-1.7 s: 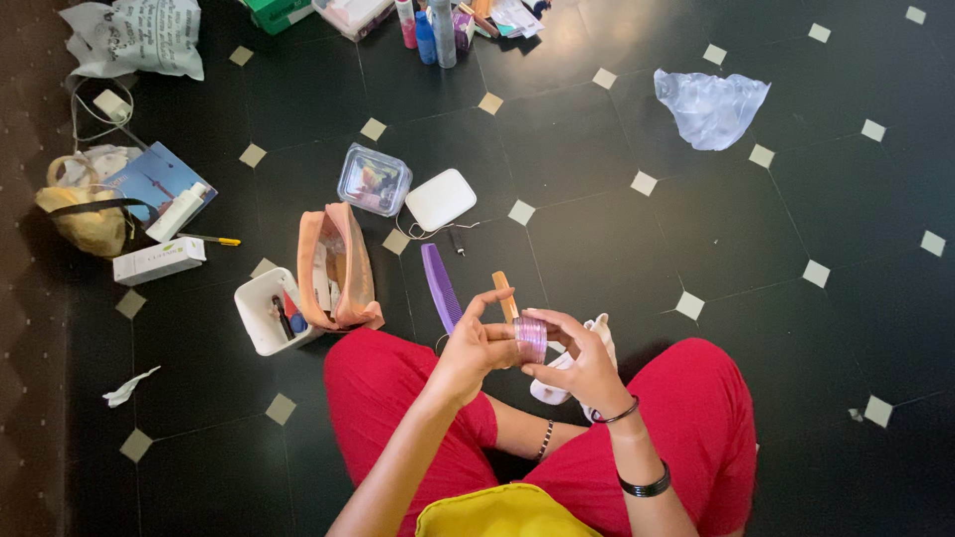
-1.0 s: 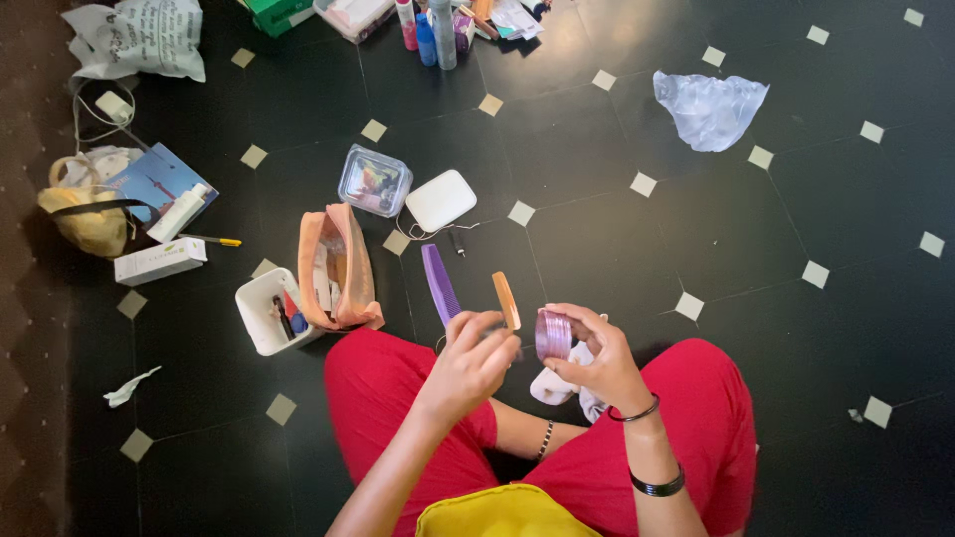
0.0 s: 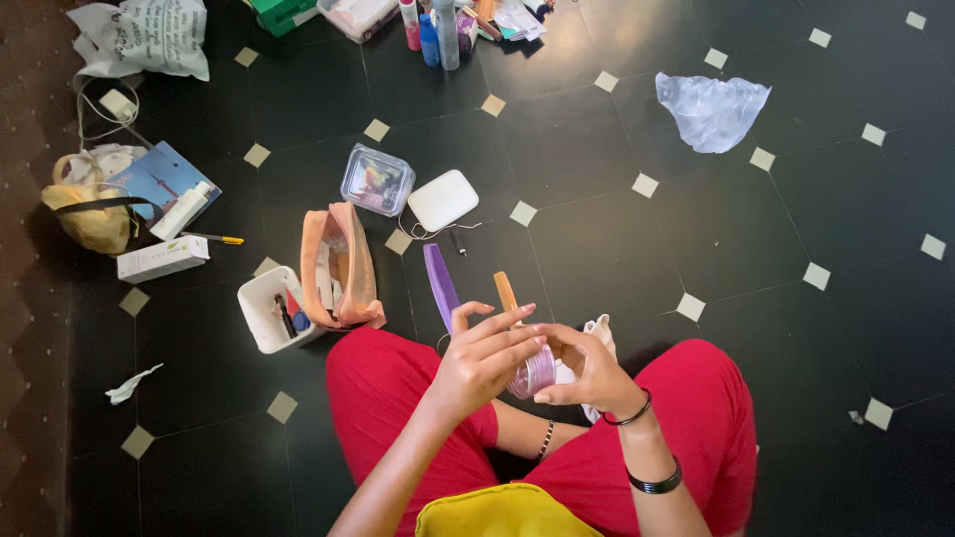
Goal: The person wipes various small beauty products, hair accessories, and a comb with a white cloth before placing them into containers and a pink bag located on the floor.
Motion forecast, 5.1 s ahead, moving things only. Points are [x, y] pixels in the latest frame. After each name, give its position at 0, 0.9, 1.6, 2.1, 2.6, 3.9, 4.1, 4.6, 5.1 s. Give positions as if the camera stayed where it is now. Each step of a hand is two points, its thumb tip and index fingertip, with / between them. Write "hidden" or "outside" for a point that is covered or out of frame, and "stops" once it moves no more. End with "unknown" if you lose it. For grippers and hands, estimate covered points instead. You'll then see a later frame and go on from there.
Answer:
stack of pink bangles: [534, 370] [533, 365] [550, 347] [537, 351] [525, 353] [421, 334] [385, 291] hidden hidden
left hand: [528, 353]/[539, 341] [523, 347]/[534, 331] [477, 327]/[476, 303] [498, 335]/[485, 311] [505, 335]/[508, 310] [418, 335]/[409, 291] [353, 298]/[333, 288] [345, 301]/[321, 295] [350, 296]/[321, 293]
right hand: [540, 398]/[529, 330] [533, 396]/[525, 329] [545, 380]/[538, 320] [532, 383]/[530, 324] [522, 383]/[520, 320] [418, 361]/[402, 319] [379, 315]/[366, 275] [341, 264]/[339, 249] [353, 254]/[348, 242]

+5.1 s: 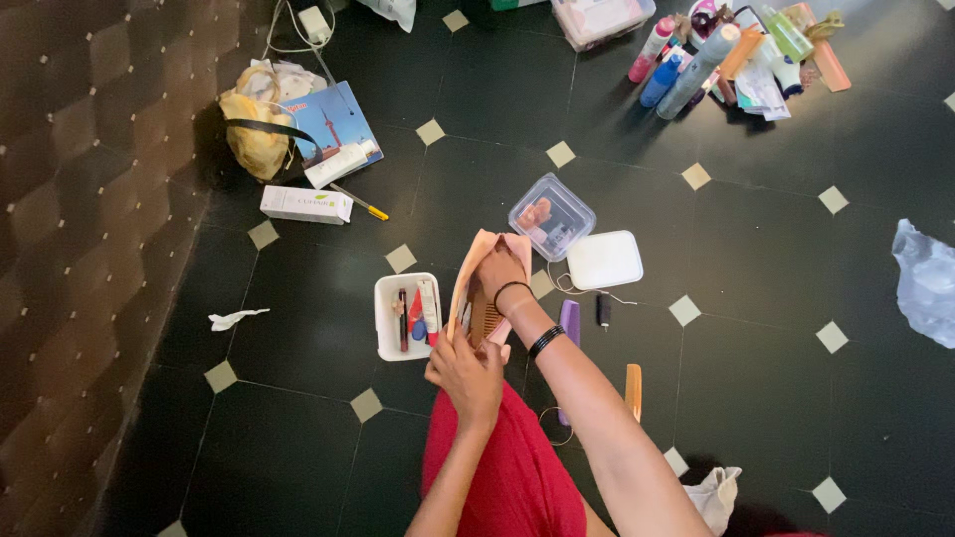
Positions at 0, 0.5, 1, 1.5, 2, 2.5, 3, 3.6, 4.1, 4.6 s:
purple comb: [569, 339] [569, 339] [569, 339] [569, 339] [560, 335] [604, 369] [612, 409] [733, 413] [658, 397] [677, 394]
white cloth: [713, 498] [713, 498] [713, 498] [713, 498] [713, 498] [713, 498] [650, 499] [726, 491] outside [761, 523]
left hand: [485, 342]/[456, 324] [486, 340]/[455, 323] [484, 344]/[455, 322] [486, 346]/[456, 325] [476, 345]/[465, 328] [563, 408]/[557, 377] [627, 424]/[627, 431] [695, 495]/[679, 466] [639, 448]/[638, 441] [649, 450]/[644, 440]
right hand: [484, 270]/[483, 254] [480, 295]/[481, 287] [477, 326]/[478, 298] [480, 298]/[481, 298] [547, 356]/[565, 344] [611, 399]/[611, 392] [649, 476]/[675, 456] [718, 464]/[715, 445] [778, 506]/[772, 480] [727, 483]/[731, 449]

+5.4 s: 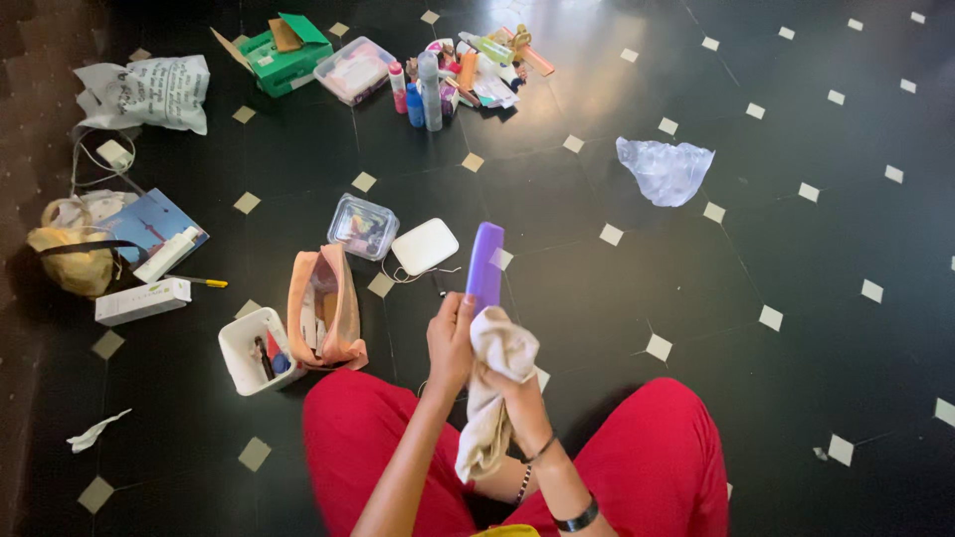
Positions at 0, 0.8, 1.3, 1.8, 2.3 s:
purple comb: [483, 280] [510, 329] [503, 279] [506, 338] [498, 326]
white cloth: [495, 377] [547, 312] [500, 355] [557, 295] [529, 310]
left hand: [466, 300]/[472, 309] [489, 340]/[508, 362] [470, 320]/[466, 338] [476, 353]/[467, 371] [472, 343]/[463, 360]
right hand: [482, 374]/[486, 348] [538, 303]/[534, 282] [487, 346]/[492, 326] [548, 281]/[549, 265] [519, 304]/[523, 287]

